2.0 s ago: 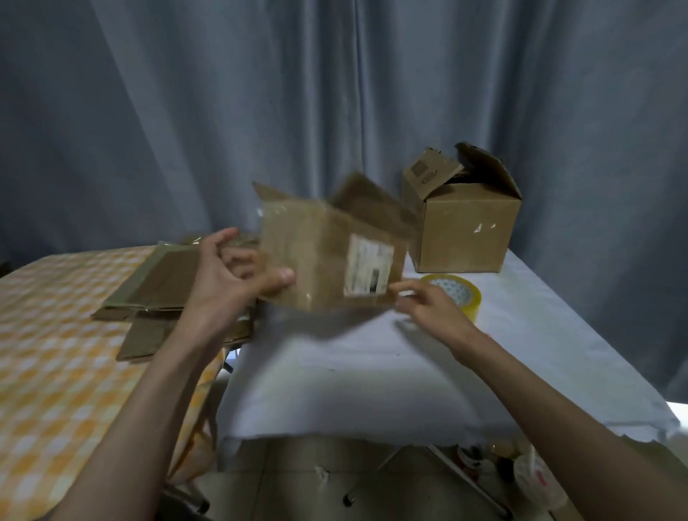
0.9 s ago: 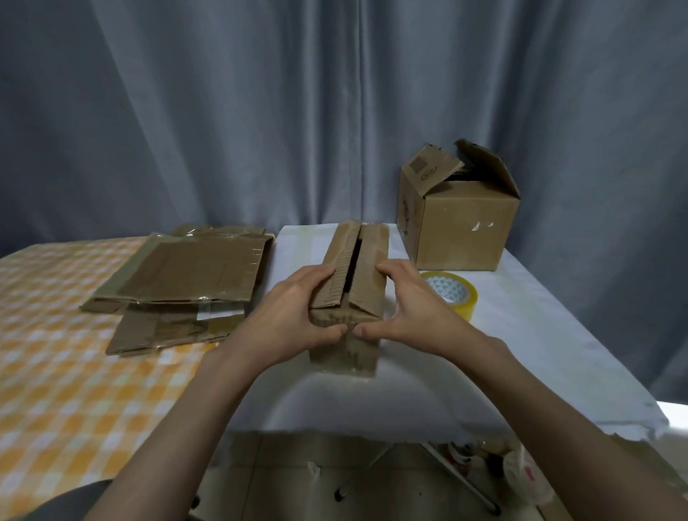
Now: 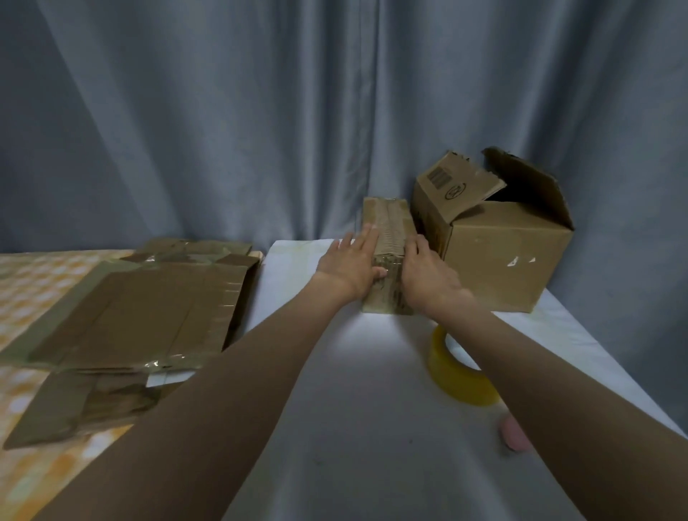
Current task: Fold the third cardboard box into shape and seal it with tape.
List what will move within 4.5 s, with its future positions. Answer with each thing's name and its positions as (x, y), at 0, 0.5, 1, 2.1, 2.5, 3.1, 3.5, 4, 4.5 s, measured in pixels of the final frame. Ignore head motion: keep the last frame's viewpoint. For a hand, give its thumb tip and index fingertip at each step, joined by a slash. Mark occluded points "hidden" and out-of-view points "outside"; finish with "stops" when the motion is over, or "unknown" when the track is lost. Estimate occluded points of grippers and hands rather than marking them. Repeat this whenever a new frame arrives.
cardboard box with small barcode sticker: (134, 315) (134, 315) (132, 340) (297, 291) (392, 390) (350, 373) (338, 381) (340, 398) (338, 401)
left hand: (383, 266)/(373, 222) (253, 275)/(236, 257) (236, 342)/(178, 308) (191, 215)/(206, 220) (308, 278)/(297, 301) (263, 280)/(261, 302) (258, 313)/(255, 326) (277, 339)/(294, 297) (336, 408)/(303, 251)
right hand: (404, 277)/(414, 234) (331, 261)/(325, 238) (251, 338)/(236, 323) (395, 253)/(406, 289) (499, 303)/(487, 323) (439, 326)/(437, 339) (423, 321)/(418, 327) (418, 340)/(414, 303) (366, 409)/(411, 302)

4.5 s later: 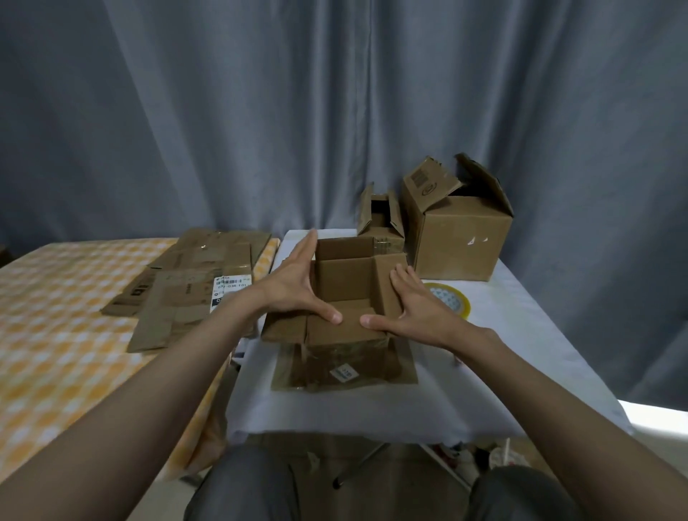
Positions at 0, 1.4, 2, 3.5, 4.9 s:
cardboard box with small barcode sticker: (344, 319) (344, 326) (340, 336) (343, 336) (338, 345)
yellow tape roll: (446, 303) (446, 303) (446, 303) (424, 274) (359, 259)
left hand: (343, 320)/(319, 231) (349, 303)/(344, 270) (384, 334)/(337, 266) (409, 346)/(353, 301) (333, 236)/(331, 240)
right hand: (361, 319)/(392, 266) (352, 292)/(356, 270) (357, 300)/(349, 274) (427, 295)/(427, 277) (364, 279)/(370, 271)

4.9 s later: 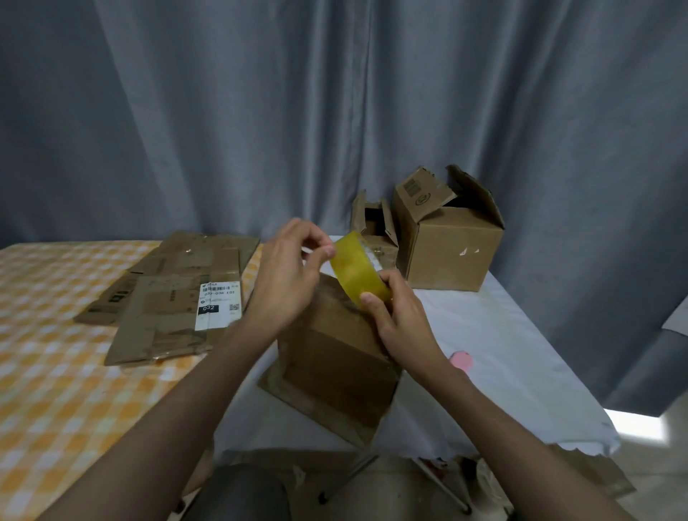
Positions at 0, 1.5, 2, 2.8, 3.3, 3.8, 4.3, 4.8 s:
yellow tape roll: (359, 270) (363, 281) (346, 281) (340, 280) (339, 281) (371, 291) (373, 290) (405, 303)
left hand: (332, 246)/(331, 250) (305, 257)/(301, 267) (291, 280)/(286, 287) (292, 289)/(292, 286) (309, 306)/(307, 271) (312, 314)/(314, 277) (344, 317)/(343, 283) (347, 329)/(339, 286)
right hand: (362, 289)/(368, 282) (373, 289)/(379, 267) (358, 293)/(373, 269) (354, 294)/(367, 273) (348, 299)/(368, 280) (375, 279)/(384, 259) (379, 306)/(392, 284) (412, 309)/(413, 284)

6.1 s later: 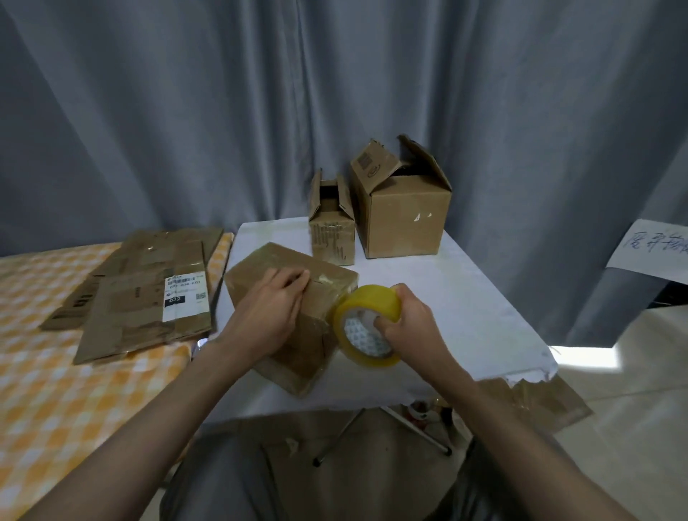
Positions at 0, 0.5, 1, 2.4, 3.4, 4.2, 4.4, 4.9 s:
cardboard box with small barcode sticker: (290, 312) (274, 292) (275, 293) (268, 290) (270, 292) (271, 288) stops
yellow tape roll: (368, 324) (334, 328) (340, 337) (335, 338) (337, 339) (348, 344) (349, 348) (360, 331)
small pink cutter: (415, 319) (415, 319) (414, 324) (374, 295) hidden hidden hidden hidden
left hand: (302, 287)/(308, 265) (321, 292)/(283, 259) (332, 304)/(282, 258) (337, 307)/(281, 257) (319, 278)/(288, 269) (335, 274)/(316, 253) (352, 303)/(352, 298) (337, 284)/(343, 291)
right hand: (372, 315)/(384, 300) (327, 320)/(344, 308) (426, 331)/(409, 325) (374, 294)/(370, 291) (324, 302)/(323, 301) (355, 306)/(351, 308) (353, 309)/(351, 310) (353, 307)/(359, 282)

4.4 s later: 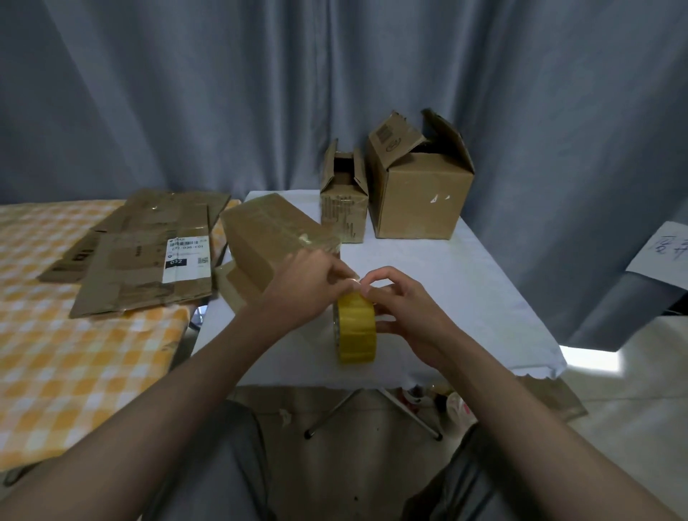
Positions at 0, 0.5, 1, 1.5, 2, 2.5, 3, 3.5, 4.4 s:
cardboard box with small barcode sticker: (276, 256) (276, 256) (276, 256) (284, 254) (289, 280) (292, 285) (293, 285) (306, 288) (306, 288)
yellow tape roll: (354, 325) (367, 308) (408, 286) (444, 284) (439, 285) (439, 285) (437, 285) (424, 282) (416, 314)
left hand: (359, 280)/(360, 275) (345, 259)/(351, 267) (390, 239)/(387, 242) (323, 258)/(312, 221) (300, 231)/(280, 208) (286, 256)/(240, 241) (317, 277)/(300, 235) (384, 244)/(396, 230) (332, 178)/(345, 184)
right hand: (359, 286)/(358, 287) (360, 284)/(369, 259) (406, 254)/(407, 248) (411, 293)/(415, 274) (340, 244)/(360, 253) (364, 239)/(360, 253) (427, 302)/(428, 294) (420, 301)/(421, 288) (405, 266)/(405, 291)

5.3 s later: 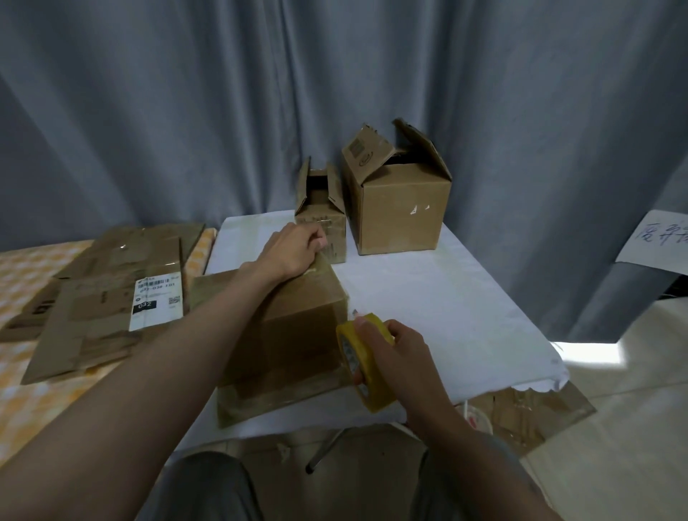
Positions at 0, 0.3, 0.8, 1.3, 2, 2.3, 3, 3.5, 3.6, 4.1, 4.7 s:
cardboard box with small barcode sticker: (276, 335) (276, 335) (269, 323) (267, 322) (264, 323) (264, 321) (264, 325) (264, 324) (264, 324) (267, 328) (267, 320)
yellow tape roll: (368, 361) (367, 361) (362, 353) (362, 354) (360, 354) (360, 354) (362, 355) (364, 354) (364, 354) (364, 358) (387, 361)
small pink cutter: (360, 324) (360, 324) (375, 314) (387, 306) (363, 295) (386, 289) hidden hidden hidden hidden hidden
left hand: (320, 236)/(322, 244) (324, 229)/(322, 218) (363, 307)/(332, 269) (367, 310)/(333, 270) (370, 315)/(333, 272) (372, 315)/(333, 267) (372, 314)/(333, 269) (374, 313)/(334, 267) (373, 312)/(334, 272) (354, 297)/(328, 276) (390, 313)/(388, 303)
right hand: (364, 313)/(363, 333) (363, 315)/(359, 335) (390, 312)/(371, 329) (381, 306)/(388, 306) (370, 292)/(357, 289) (387, 288)/(379, 286) (352, 304)/(355, 314) (354, 304)/(351, 307) (353, 304)/(351, 307) (359, 306)/(356, 309) (388, 306)/(383, 305)

